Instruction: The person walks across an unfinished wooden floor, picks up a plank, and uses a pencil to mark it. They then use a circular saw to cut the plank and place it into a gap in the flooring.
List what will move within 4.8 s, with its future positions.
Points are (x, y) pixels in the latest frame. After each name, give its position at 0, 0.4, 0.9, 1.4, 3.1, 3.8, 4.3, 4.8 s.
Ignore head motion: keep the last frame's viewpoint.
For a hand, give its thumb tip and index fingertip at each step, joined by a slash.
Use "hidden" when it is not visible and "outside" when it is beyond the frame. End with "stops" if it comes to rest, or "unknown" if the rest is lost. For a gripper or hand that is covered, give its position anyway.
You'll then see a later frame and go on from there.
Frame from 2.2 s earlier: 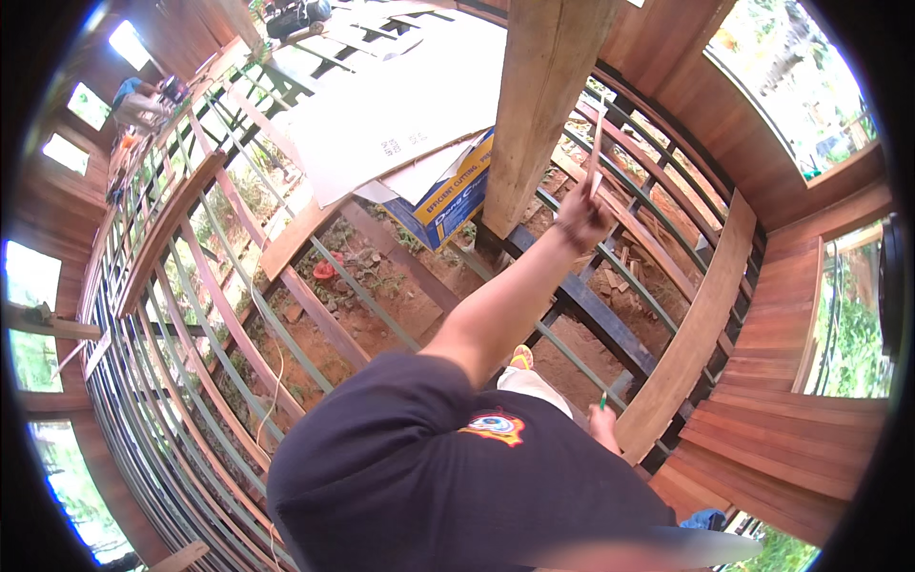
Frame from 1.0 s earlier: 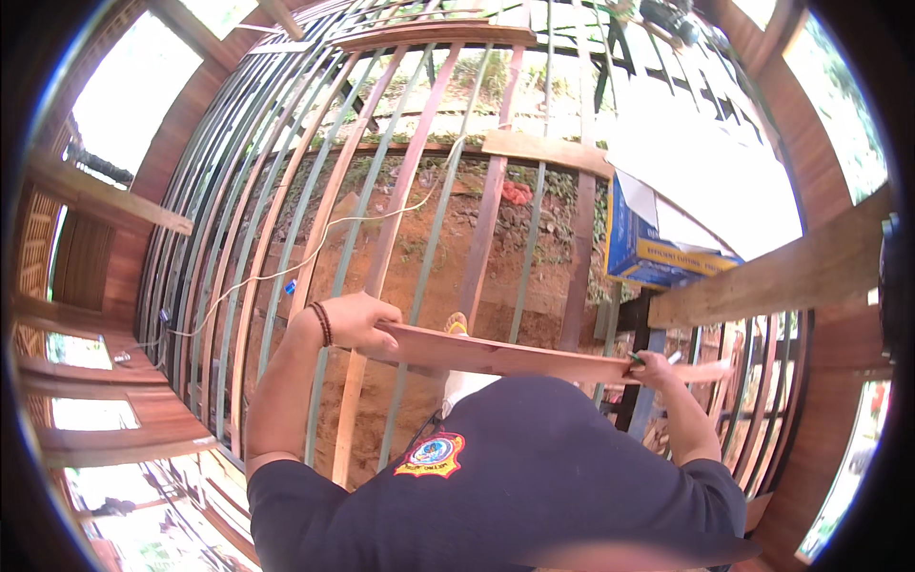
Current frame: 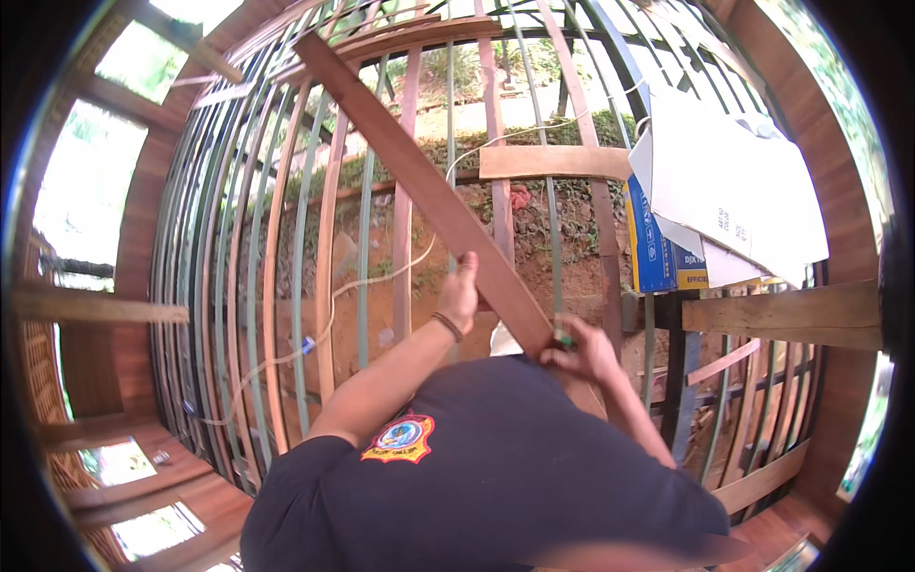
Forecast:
long reddish-brown plank: (436, 200) (469, 111) (565, 110) (555, 50) outside outside outside outside
green pencil: (565, 340) (554, 303) (585, 262) (589, 171) (536, 1) outside outside outside
left hand: (470, 255)/(485, 258) (493, 172)/(500, 190) (325, 207)/(327, 212) (400, 121)/(400, 129) (401, 14)/(399, 16) outside/(427, 1) outside outside
right hand: (540, 357)/(555, 314) (545, 319)/(565, 274) (565, 268)/(588, 250) (571, 171)/(593, 171) outside/(539, 3) outside outside outside

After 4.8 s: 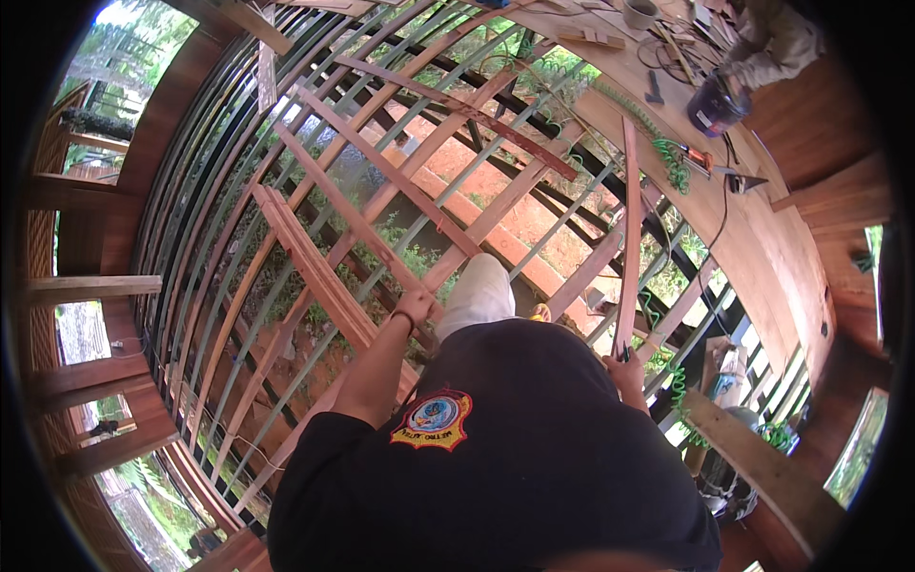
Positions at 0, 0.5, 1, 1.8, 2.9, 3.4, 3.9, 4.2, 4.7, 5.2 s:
long reddish-brown plank: (632, 236) (594, 123) (581, 69) outside outside outside outside outside outside outside
green pencil: (626, 353) (615, 239) (608, 157) (576, 12) hidden hidden hidden hidden hidden outside
left hand: (432, 298)/(431, 306) (394, 242)/(391, 243) (403, 88)/(403, 95) (410, 45)/(411, 51) outside outside outside outside outside outside
right hand: (605, 358)/(633, 346) (594, 243)/(620, 233) (589, 158)/(614, 155) (562, 12)/(580, 13) outside outside unknown

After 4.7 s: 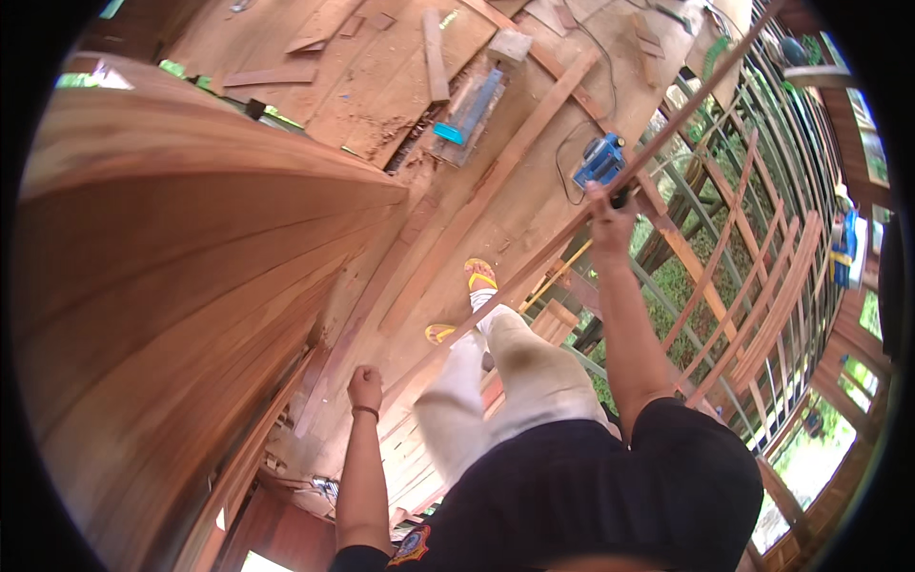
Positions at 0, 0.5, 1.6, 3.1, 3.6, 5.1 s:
long reddish-brown plank: (579, 222) (521, 226) (485, 243) (419, 251) (405, 258) (441, 239)
green pencil: hidden (525, 228) (492, 242) (440, 259) (480, 235) (462, 220)
long light-brown plank: (486, 193) (486, 193) (441, 261) (451, 240) (451, 240) hidden
left hand: (375, 365)/(374, 367) (447, 261)/(431, 244) (397, 308)/(387, 301) (404, 303)/(390, 289) (397, 294)/(386, 278) (406, 310)/(393, 297)
right hand: (590, 184)/(604, 175) (507, 226)/(515, 226) (476, 239)/(481, 240) (432, 269)/(434, 270) (468, 243)/(473, 242) (454, 224)/(461, 230)

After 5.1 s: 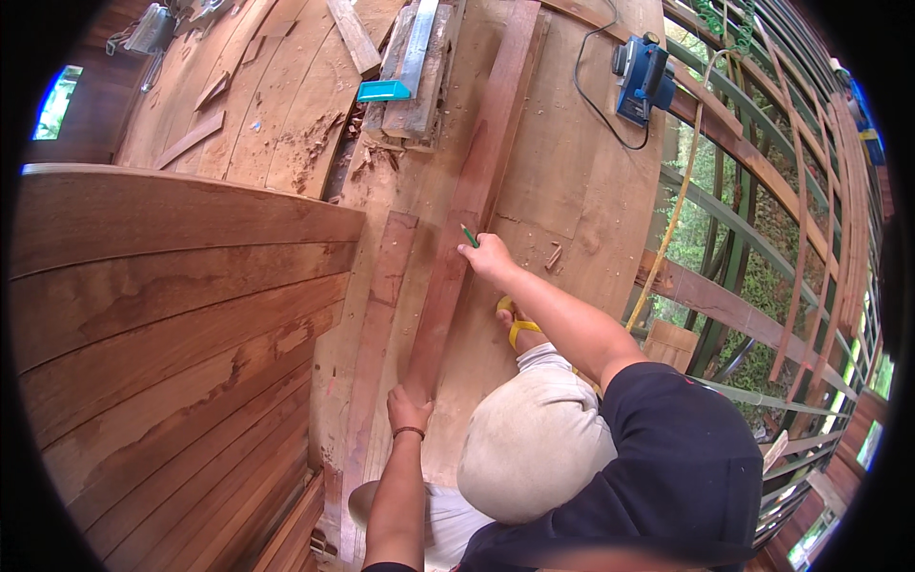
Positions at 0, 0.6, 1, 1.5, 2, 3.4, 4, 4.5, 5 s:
long reddish-brown plank: (449, 279) (452, 285) (451, 332) (443, 346) (431, 326) (426, 318) (449, 348) (453, 303) (457, 251)
green pencil: (470, 237) (467, 239) (462, 282) (452, 285) (445, 264) (440, 264) (480, 239) (573, 194) (537, 101)
left hand: (431, 403)/(403, 388) (433, 405)/(407, 390) (433, 393)/(433, 384) (428, 396)/(409, 388) (413, 399)/(406, 388) (408, 396)/(405, 389) (416, 411)/(403, 402) (440, 360)/(405, 339) (470, 221)/(435, 196)
right hand: (459, 247)/(475, 255) (470, 247)/(480, 245) (475, 288)/(455, 269) (466, 284)/(426, 285) (469, 270)/(432, 269) (463, 269)/(428, 271) (478, 257)/(470, 235) (577, 200)/(575, 194) (549, 106)/(548, 96)

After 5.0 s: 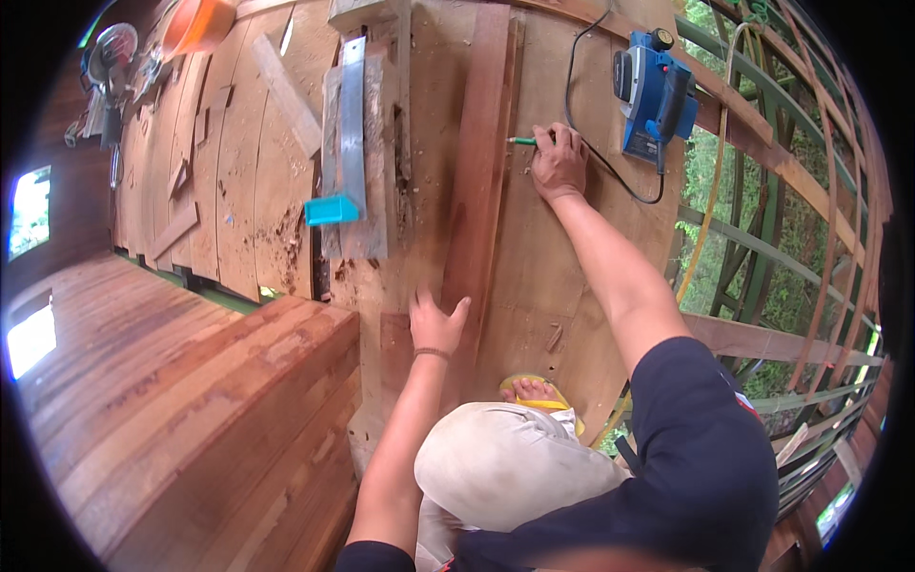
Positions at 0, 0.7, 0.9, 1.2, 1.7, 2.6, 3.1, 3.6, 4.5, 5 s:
long reddish-brown plank: (462, 307) (450, 280) (449, 278) (453, 280) (450, 277) (462, 379) (452, 378) stops
green pencil: (523, 142) (520, 147) (519, 146) (519, 145) (518, 145) (577, 260) (599, 315) (528, 346) (356, 403) (414, 464)
left hand: (464, 304)/(425, 280) (480, 257)/(438, 238) (478, 256)/(438, 238) (482, 256)/(441, 239) (481, 256)/(439, 239) (449, 405)/(432, 389) (441, 430)/(434, 421) (416, 476)/(407, 472) (445, 508)/(444, 515) (438, 518)/(438, 519)
right hand: (539, 145)/(537, 132) (536, 152)/(535, 134) (536, 153)/(535, 134) (534, 152)/(534, 135) (535, 152)/(534, 134) (556, 133)/(549, 123) (606, 318)/(598, 301) (609, 283)/(601, 265) (380, 408)/(370, 395) (433, 466)/(407, 461)

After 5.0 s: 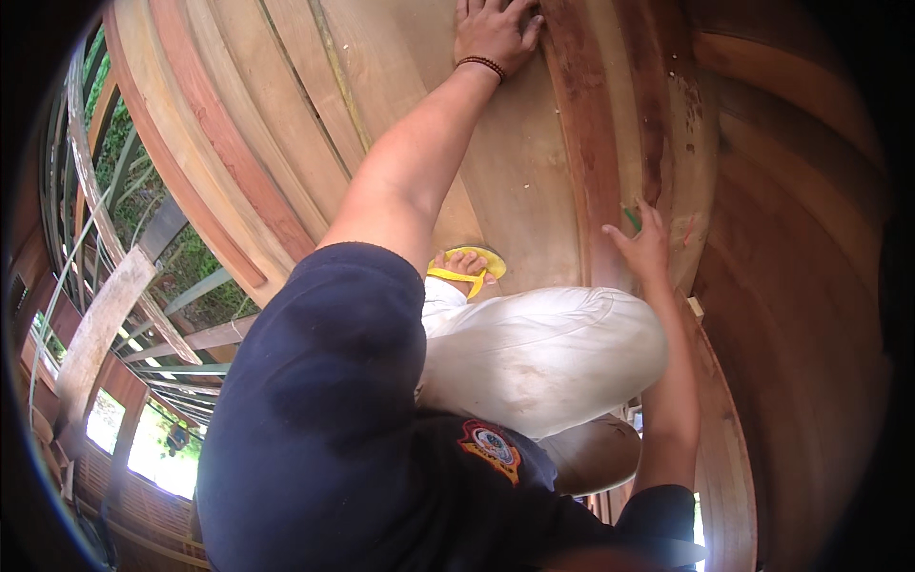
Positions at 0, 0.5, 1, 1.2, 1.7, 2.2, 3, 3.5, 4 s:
long reddish-brown plank: (600, 214) (601, 215) (550, 197) stops
green pencil: (632, 219) (606, 212) (660, 373) (598, 433) (515, 374) (533, 383) (529, 386) (574, 414) (580, 415)
left hand: (541, 18)/outside (539, 17)/(531, 1) (510, 8)/outside outside (664, 253)/(656, 239) (611, 346)/(616, 342) (595, 368)/(591, 384) stops
right hand: (607, 227)/(639, 199) (586, 223)/(622, 195) (647, 374)/(658, 363) (591, 428)/(596, 427) (514, 374)/(516, 371) (529, 383)/(532, 386) (523, 386)/(525, 391) (571, 415)/(571, 412) (580, 416)/(577, 412)

